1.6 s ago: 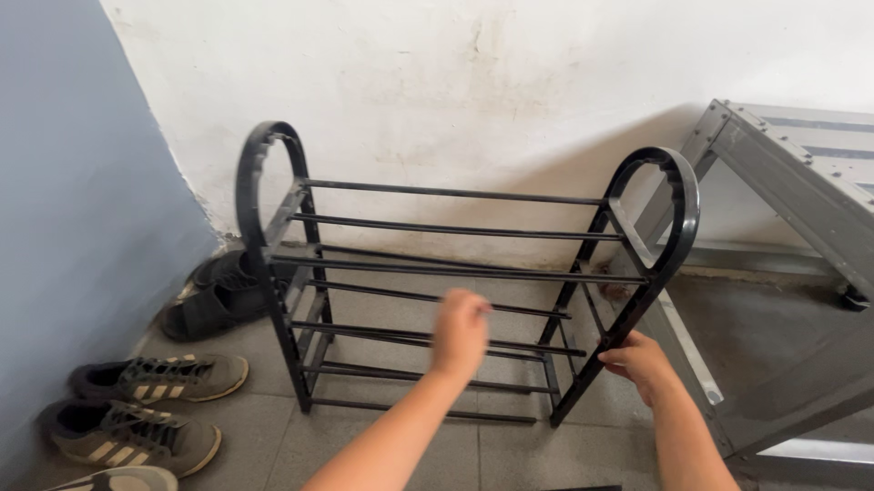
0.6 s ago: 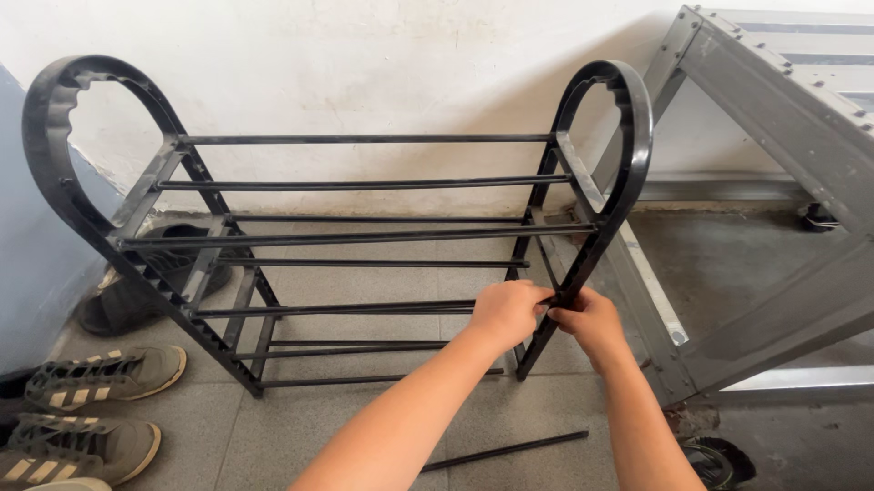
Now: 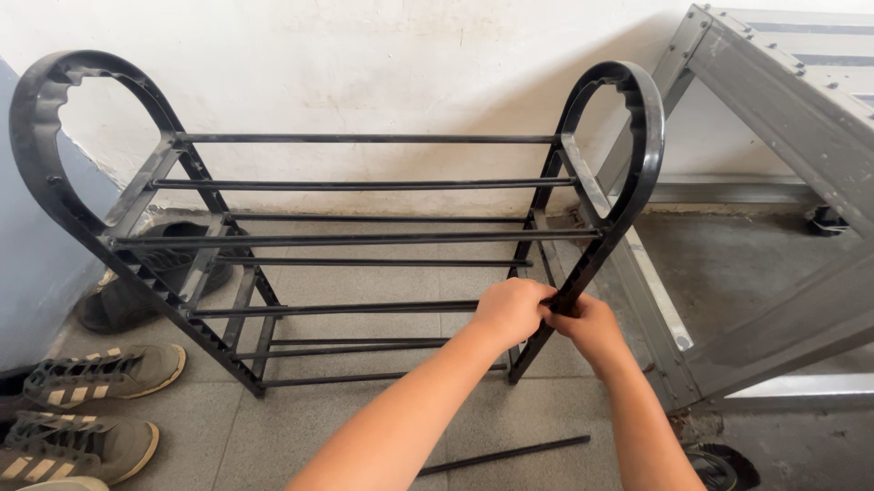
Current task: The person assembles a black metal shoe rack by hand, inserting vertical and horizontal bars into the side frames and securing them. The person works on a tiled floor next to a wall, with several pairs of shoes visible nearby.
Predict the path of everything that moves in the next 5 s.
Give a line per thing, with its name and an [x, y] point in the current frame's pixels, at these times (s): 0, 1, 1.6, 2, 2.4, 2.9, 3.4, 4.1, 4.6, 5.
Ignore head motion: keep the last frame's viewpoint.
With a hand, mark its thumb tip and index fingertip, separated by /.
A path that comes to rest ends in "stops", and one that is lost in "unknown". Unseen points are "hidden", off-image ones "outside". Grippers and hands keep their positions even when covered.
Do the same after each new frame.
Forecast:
black shoe rack frame: [369, 243] [361, 247] [363, 251] [362, 252] [364, 253] [364, 255] [373, 262] stops
left hand: [543, 310]/[555, 299] [518, 252]/[529, 257] [518, 253]/[531, 253] [515, 256]/[519, 258] [518, 259]/[517, 264] [523, 261]/[523, 267] [507, 226]/[507, 228] [516, 203]/[518, 204] [514, 212]/[519, 211] [508, 218]/[508, 219]
right hand: [549, 315]/[549, 304] [546, 264]/[544, 250] [546, 265]/[539, 252] [541, 267]/[535, 254] [546, 264]/[537, 257] [544, 254]/[534, 257] [531, 232]/[537, 216] [534, 233]/[533, 212] stops

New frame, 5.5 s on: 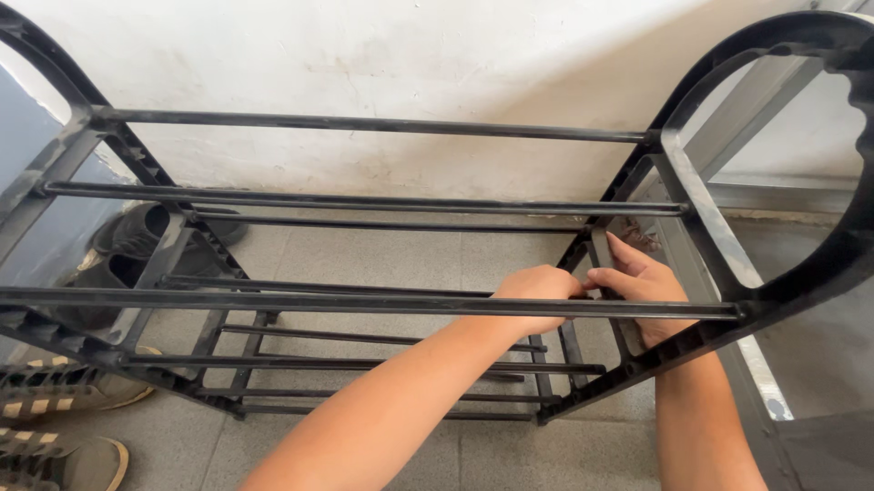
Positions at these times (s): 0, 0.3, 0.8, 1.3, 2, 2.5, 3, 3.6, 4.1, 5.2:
left hand: [572, 309]/[570, 317] [569, 308]/[585, 315] [573, 302]/[593, 307] [577, 305]/[583, 306] [594, 304]/[606, 274] [587, 300]/[606, 281] [594, 293]/[608, 293] [597, 317]/[597, 306] [602, 390]/[608, 376] [624, 388]/[631, 371]
right hand: [594, 270]/[599, 234] [591, 272]/[597, 232] [588, 274]/[597, 232] [590, 273]/[597, 233] [622, 288]/[609, 291] [619, 288]/[608, 291] [615, 288]/[608, 290] [638, 296]/[627, 296] [626, 391]/[620, 353] [626, 391]/[629, 348]

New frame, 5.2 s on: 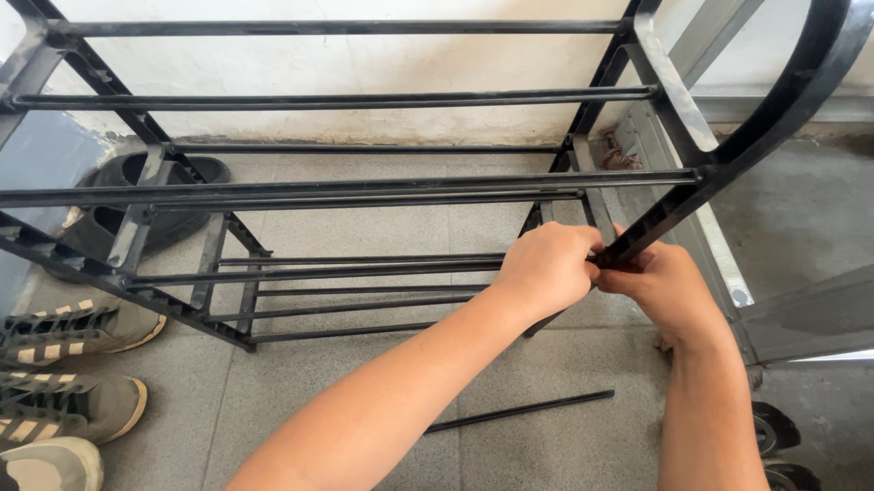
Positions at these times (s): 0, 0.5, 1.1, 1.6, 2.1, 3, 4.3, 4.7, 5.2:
black shoe rack frame: [376, 187] [370, 186] [376, 196] [378, 195] [374, 200] stops
left hand: [595, 271]/[601, 257] [536, 339]/[552, 336] [528, 309]/[529, 298] [533, 308]/[545, 306] [539, 294]/[529, 294] [515, 252]/[527, 244] [534, 320]/[518, 307] [536, 317]/[520, 308] [517, 278]/[518, 263]
right hand: [597, 279]/[601, 244] [614, 273]/[607, 234] [560, 315]/[553, 294] [553, 315]/[548, 300] [564, 292]/[560, 288] [553, 257]/[553, 241] [546, 254]/[545, 241] [545, 253]/[548, 240] [554, 252]/[554, 241]

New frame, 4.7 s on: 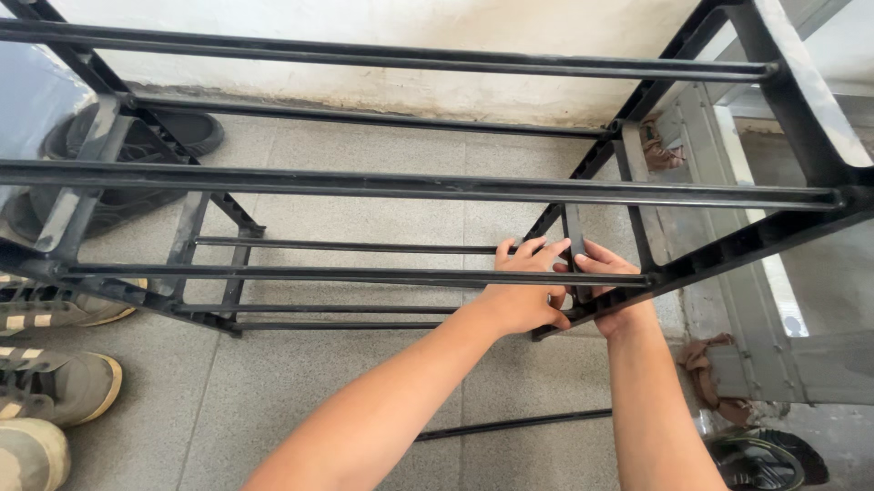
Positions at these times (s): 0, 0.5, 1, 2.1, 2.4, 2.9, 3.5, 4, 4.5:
left hand: [565, 333]/[546, 320] [550, 290]/[553, 272] [531, 323]/[532, 303] [548, 327]/[550, 322] [574, 308]/[576, 317] [580, 146]/[592, 144] [597, 132]/[589, 134] [598, 132]/[605, 124] [600, 129]/[604, 117]
right hand: [578, 257]/[580, 241] [587, 255]/[585, 240] [579, 258]/[571, 246] [574, 263]/[565, 250] [578, 252]/[578, 240] [657, 147]/[643, 147] [624, 143]/[615, 113] [629, 141]/[622, 115] [636, 129]/[621, 117]

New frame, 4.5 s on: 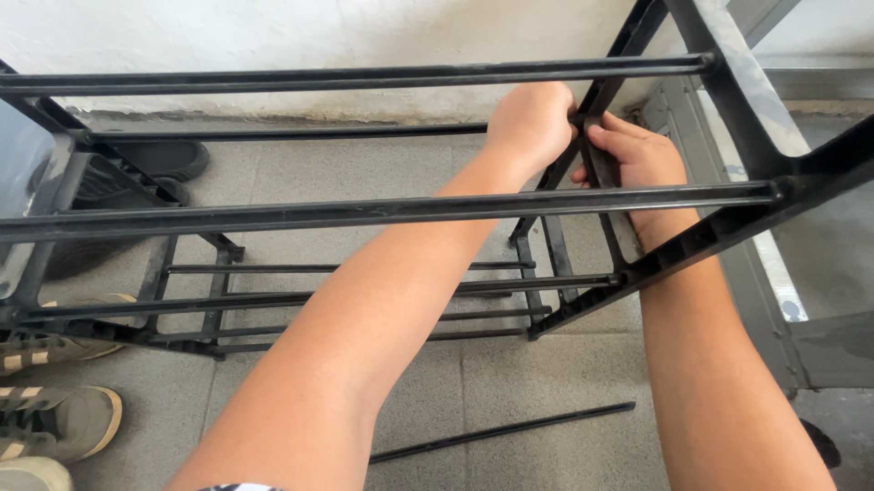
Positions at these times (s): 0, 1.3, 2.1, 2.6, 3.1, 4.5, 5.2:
black shoe rack frame: [376, 205] [365, 195] [372, 189] [372, 190] [371, 194] [365, 187] [372, 186]
left hand: [567, 128]/[570, 116] [562, 373]/[553, 374] [524, 262]/[529, 254] [527, 254]/[531, 251] [533, 256]/[538, 250] [595, 290]/[603, 270] [506, 326]/[510, 289]
right hand: [598, 126]/[584, 115] [606, 231]/[598, 236] [561, 261]/[553, 269] [560, 263]/[551, 266] [632, 297]/[633, 272] [603, 288]/[623, 255] [599, 306]/[585, 286]

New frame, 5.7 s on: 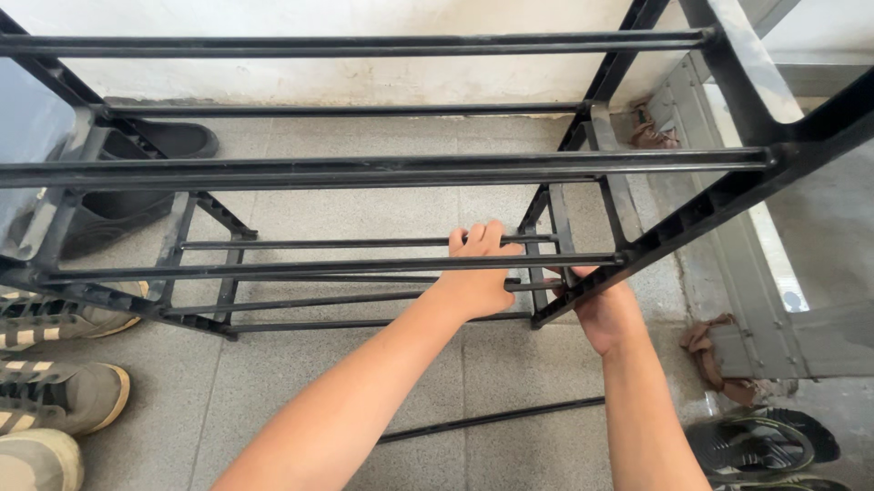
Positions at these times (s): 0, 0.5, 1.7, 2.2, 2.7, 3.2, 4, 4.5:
left hand: [503, 297]/[518, 256] [507, 301]/[517, 250] [526, 321]/[523, 298] [530, 320]/[526, 300] [509, 252]/[517, 243] [519, 245]/[518, 243] [516, 235]/[521, 232] [538, 260]/[535, 251]
right hand: [580, 262]/[568, 260] [575, 264]/[561, 265] [570, 264]/[564, 267] [570, 265]/[561, 268] [572, 249]/[569, 228] [563, 250]/[559, 229] stops

